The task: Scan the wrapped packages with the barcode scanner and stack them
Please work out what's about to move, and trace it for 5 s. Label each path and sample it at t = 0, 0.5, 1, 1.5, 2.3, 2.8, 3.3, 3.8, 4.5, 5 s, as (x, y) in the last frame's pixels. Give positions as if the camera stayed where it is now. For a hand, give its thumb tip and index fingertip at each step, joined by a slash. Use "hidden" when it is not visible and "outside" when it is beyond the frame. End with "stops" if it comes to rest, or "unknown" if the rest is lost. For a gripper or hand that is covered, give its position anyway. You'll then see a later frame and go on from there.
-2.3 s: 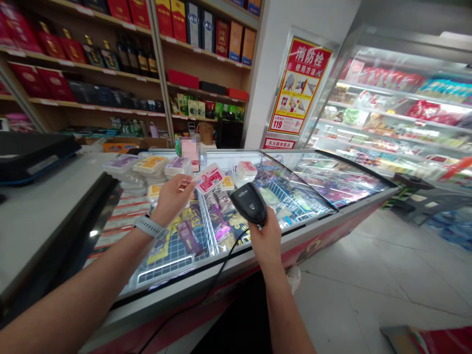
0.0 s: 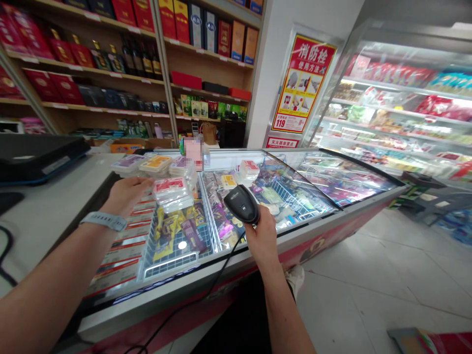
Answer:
black barcode scanner: (242, 205) (263, 201) (277, 204) (277, 204) (246, 208) (242, 209) (240, 210) (242, 209) (247, 208) (271, 199)
wrapped package with red label: (185, 184) (173, 188) (173, 188) (173, 188) (173, 188) (173, 188) (173, 188) (173, 188) hidden hidden
wrapped package with yellow label: (229, 181) (229, 181) (229, 181) (228, 182) (205, 182) (206, 182) (206, 182) (188, 169) (166, 183) (166, 183)
right hand: (250, 219)/(249, 209) (262, 216)/(266, 206) (273, 217)/(276, 211) (273, 218)/(276, 211) (252, 224)/(253, 210) (251, 224)/(249, 212) (249, 224)/(248, 213) (251, 224)/(250, 210) (255, 224)/(255, 212) (270, 214)/(274, 205)

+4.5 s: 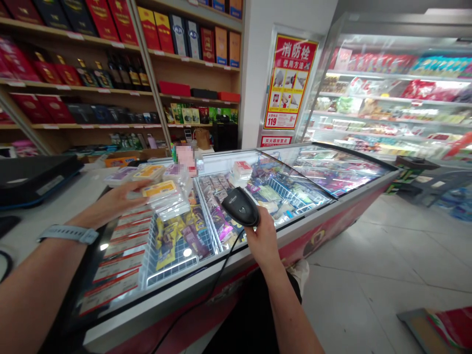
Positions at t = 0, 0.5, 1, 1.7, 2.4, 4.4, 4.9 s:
black barcode scanner: (240, 206) (262, 196) (286, 196) (279, 197) (255, 196) (251, 203) (252, 203)
wrapped package with red label: (242, 167) (242, 167) (242, 167) (235, 166) hidden (162, 159) (148, 164)
left hand: (153, 196)/(151, 183) (208, 189)/(203, 180) unknown
right hand: (250, 221)/(248, 210) (263, 211)/(266, 202) (280, 207)/(285, 202) (274, 209)/(279, 202) (258, 212)/(260, 201) (258, 217)/(259, 206) (258, 217)/(260, 206)

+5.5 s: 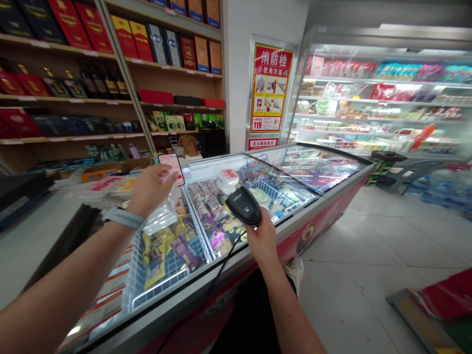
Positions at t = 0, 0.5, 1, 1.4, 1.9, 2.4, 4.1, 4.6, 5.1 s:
black barcode scanner: (243, 206) (251, 205) (282, 202) (288, 202) (250, 204) (238, 208) (236, 210) (251, 206) (280, 204)
wrapped package with red label: (229, 176) (229, 176) (230, 175) (228, 177) (204, 178) (205, 180) (133, 183) stops
left hand: (177, 174)/(173, 171) (227, 178)/(223, 181) (229, 177)/(226, 179) (224, 178)/(222, 180) (190, 181)/(190, 183) (191, 180)/(191, 180) (122, 179)/(117, 180) (178, 175)/(175, 174) (225, 180)/(221, 181)
right hand: (249, 221)/(251, 209) (255, 220)/(256, 209) (273, 211)/(276, 206) (277, 210)/(279, 205) (252, 219)/(255, 208) (245, 223)/(244, 209) (245, 225)/(244, 212) (253, 221)/(256, 210) (272, 213)/(275, 207)

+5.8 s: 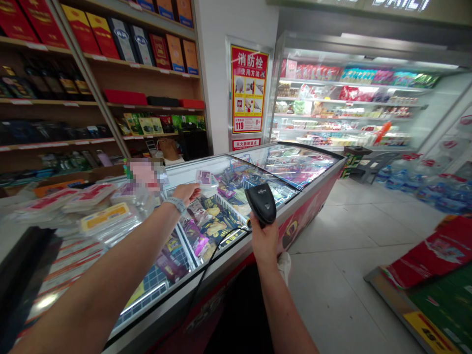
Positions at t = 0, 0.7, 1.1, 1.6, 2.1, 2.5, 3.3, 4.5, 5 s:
black barcode scanner: (261, 203) (217, 209) (206, 211) (206, 213) (204, 214) (204, 213) (206, 213) (268, 199) (266, 199)
wrapped package with purple label: (206, 179) (173, 191) (165, 195) (168, 197) (167, 195) (148, 188) (122, 191) stops
left hand: (202, 182)/(200, 184) (163, 202)/(162, 203) (152, 207)/(152, 207) (152, 208)/(153, 207) (153, 207)/(152, 208) (133, 201)/(131, 202) (129, 191)/(125, 190) unknown
right hand: (253, 212)/(257, 205) (225, 223)/(225, 212) (217, 225)/(214, 210) (216, 226)/(214, 212) (216, 226)/(213, 214) (217, 226)/(213, 215) (217, 226)/(214, 216) (258, 208)/(260, 202) (257, 208)/(259, 202)

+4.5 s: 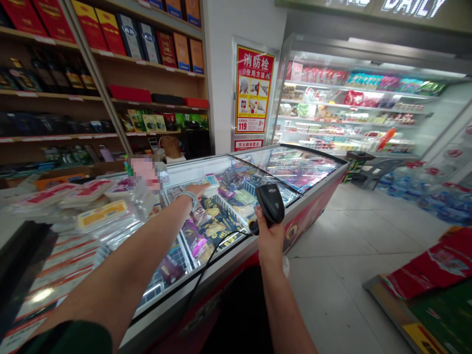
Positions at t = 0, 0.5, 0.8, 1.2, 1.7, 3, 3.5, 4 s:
black barcode scanner: (270, 203) (268, 203) (269, 203) (265, 203) (205, 214) (204, 218) (204, 217) (207, 216)
wrapped package with blue label: (211, 181) (211, 181) (210, 181) (202, 182) (163, 197) (126, 193) (98, 212) (99, 213)
right hand: (259, 212)/(261, 205) (258, 211)/(261, 205) (258, 212)/(261, 206) (255, 212)/(258, 205) (217, 229)/(215, 216) (217, 232)/(212, 220) (218, 232)/(213, 221) (219, 229)/(216, 217)

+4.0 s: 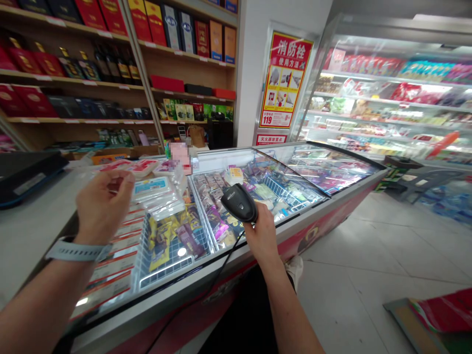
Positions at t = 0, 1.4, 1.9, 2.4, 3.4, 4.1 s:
black barcode scanner: (239, 204) (287, 199) (274, 203) (256, 197) (247, 212) (247, 211)
wrapped package with yellow label: (235, 174) (235, 173) (229, 184) (207, 183) stops
left hand: (142, 180)/(138, 177) (242, 178)/(227, 174) (226, 195)/(221, 179) (205, 199)/(196, 181) stops
right hand: (249, 217)/(247, 205) (280, 210)/(284, 203) (270, 216)/(275, 206) (260, 211)/(262, 199) (256, 228)/(253, 214) (256, 226)/(253, 214)

